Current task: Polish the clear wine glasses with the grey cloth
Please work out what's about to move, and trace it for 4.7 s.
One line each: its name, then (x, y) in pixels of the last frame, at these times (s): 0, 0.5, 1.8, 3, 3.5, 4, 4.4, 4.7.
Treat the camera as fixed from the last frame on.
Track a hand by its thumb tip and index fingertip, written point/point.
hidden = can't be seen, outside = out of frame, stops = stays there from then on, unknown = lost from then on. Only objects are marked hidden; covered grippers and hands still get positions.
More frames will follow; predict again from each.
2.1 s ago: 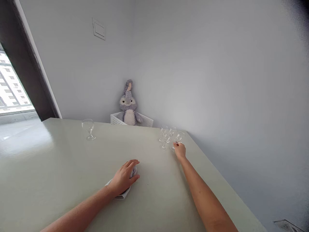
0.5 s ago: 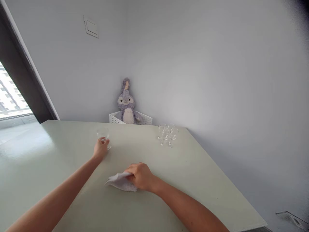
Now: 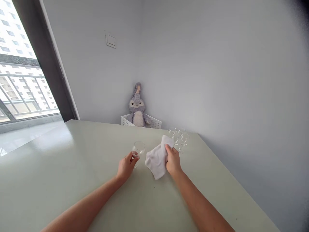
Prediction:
grey cloth: (158, 158) (144, 167) (163, 152) (145, 167) (144, 162) (145, 195) (142, 159) (141, 169)
clear wine glass: (138, 152) (142, 156) (145, 167) (142, 157) (136, 160) (135, 160) (130, 157) (130, 158)
left hand: (137, 157)/(137, 157) (138, 159)/(139, 155) (144, 161)/(151, 168) (142, 158)/(141, 150) (141, 158)/(138, 153) (143, 161)/(141, 154) (136, 155)/(137, 158) (135, 154)/(136, 156)
right hand: (166, 145)/(163, 147) (146, 161)/(142, 163) (167, 154)/(161, 152) (145, 160)/(140, 159) (142, 166)/(140, 168) (147, 168)/(143, 169) (144, 166)/(138, 163) (142, 172)/(139, 176)

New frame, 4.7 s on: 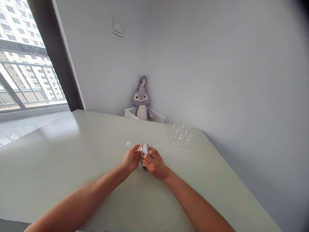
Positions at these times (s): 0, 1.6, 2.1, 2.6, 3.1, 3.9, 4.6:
grey cloth: (144, 158) (148, 161) (145, 158) (145, 158) (145, 158) (145, 167) (147, 140)
clear wine glass: (135, 147) (149, 151) (170, 146) (185, 143) stops
left hand: (140, 144)/(140, 147) (150, 155)/(147, 143) (148, 165)/(151, 153) (148, 165)/(151, 155) (147, 162)/(148, 158) (140, 148)/(139, 139) (152, 143)/(151, 136)
right hand: (146, 161)/(143, 165) (149, 155)/(146, 151) (166, 147)/(164, 145) (183, 148)/(182, 147) (190, 151)/(191, 147) (171, 151)/(171, 148) (166, 156)/(164, 156)

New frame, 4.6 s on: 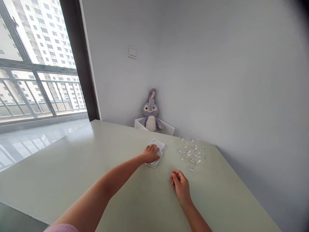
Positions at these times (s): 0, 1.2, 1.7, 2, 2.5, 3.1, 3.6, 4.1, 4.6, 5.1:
grey cloth: (155, 153) (137, 200) (167, 206) (182, 209) (184, 209) (184, 209) (182, 208) (175, 209) stops
clear wine glass: (183, 151) (183, 151) (183, 151) (183, 151) (186, 149) (153, 144) (122, 136) (117, 139) stops
clear wine glass: (182, 146) (182, 146) (182, 146) (182, 146) (182, 146) (182, 146) (182, 146) (184, 146) (161, 148) (126, 151)
left hand: (159, 157)/(159, 149) (134, 213)/(144, 193) (154, 176)/(155, 170) (170, 166)/(170, 160) (187, 154)/(186, 153) (154, 149)/(154, 148) (125, 141)/(124, 140) (117, 146)/(113, 141) (134, 156)/(134, 151) (128, 153)/(128, 151)
right hand: (173, 173)/(172, 173) (171, 173)/(170, 172) (165, 187)/(166, 181) (175, 183)/(177, 183) (175, 182)/(176, 181) (176, 183)/(176, 183) (175, 183)/(175, 183) (180, 152)/(183, 147) (158, 150)/(158, 148) (155, 172)/(153, 164)

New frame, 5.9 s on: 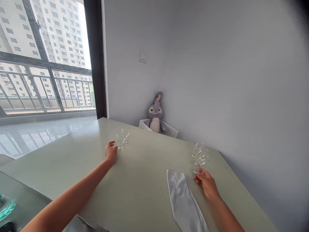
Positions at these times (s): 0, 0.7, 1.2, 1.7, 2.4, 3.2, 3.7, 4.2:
clear wine glass: (198, 164) (157, 155) (122, 150) (116, 147) stops
clear wine glass: (199, 157) (199, 157) (199, 157) (198, 157) (157, 147) (129, 129) stops
clear wine glass: (205, 155) (205, 155) (205, 155) (205, 155) (205, 155) (205, 155) (205, 155) (198, 151)
left hand: (117, 148)/(116, 142) (150, 165)/(150, 157) (124, 154)/(124, 152) (115, 153)/(112, 149) (153, 175)/(156, 176) stops
right hand: (196, 174)/(199, 170) (156, 162)/(153, 159) (174, 167)/(171, 168) (201, 168)/(202, 166) (155, 149)/(155, 148) (130, 134)/(130, 134) (159, 146)/(160, 144) (192, 153)/(197, 152)

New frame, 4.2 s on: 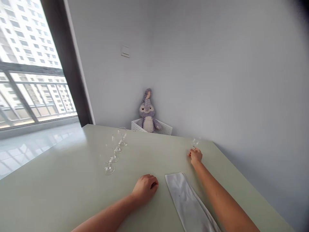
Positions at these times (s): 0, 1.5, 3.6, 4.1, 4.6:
grey cloth: (188, 205) (188, 205) (256, 214) outside (240, 219)
clear wine glass: (195, 146) (122, 137) stops
left hand: (155, 186)/(157, 188) (159, 220)/(165, 223) (164, 222)/(160, 226) (165, 219)/(163, 223) (166, 221)/(162, 225)
right hand: (190, 150)/(194, 148) (132, 177)/(127, 176) (254, 229)/(254, 210) outside/(260, 231) (227, 215)/(231, 205)

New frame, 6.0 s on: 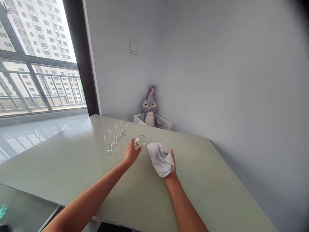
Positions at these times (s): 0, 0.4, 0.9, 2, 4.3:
grey cloth: (161, 159) (166, 151) (145, 166) (152, 164) (159, 160)
clear wine glass: (139, 143) (143, 147) (144, 152) (151, 153) (157, 157)
left hand: (140, 148)/(137, 142) (142, 151)/(140, 144) (143, 154)/(145, 148) (149, 156)/(151, 150) (152, 161)/(152, 155)
right hand: (171, 149)/(157, 149) (166, 150)/(166, 145) (148, 158)/(145, 153) (158, 152)/(154, 156) (164, 148)/(160, 153)

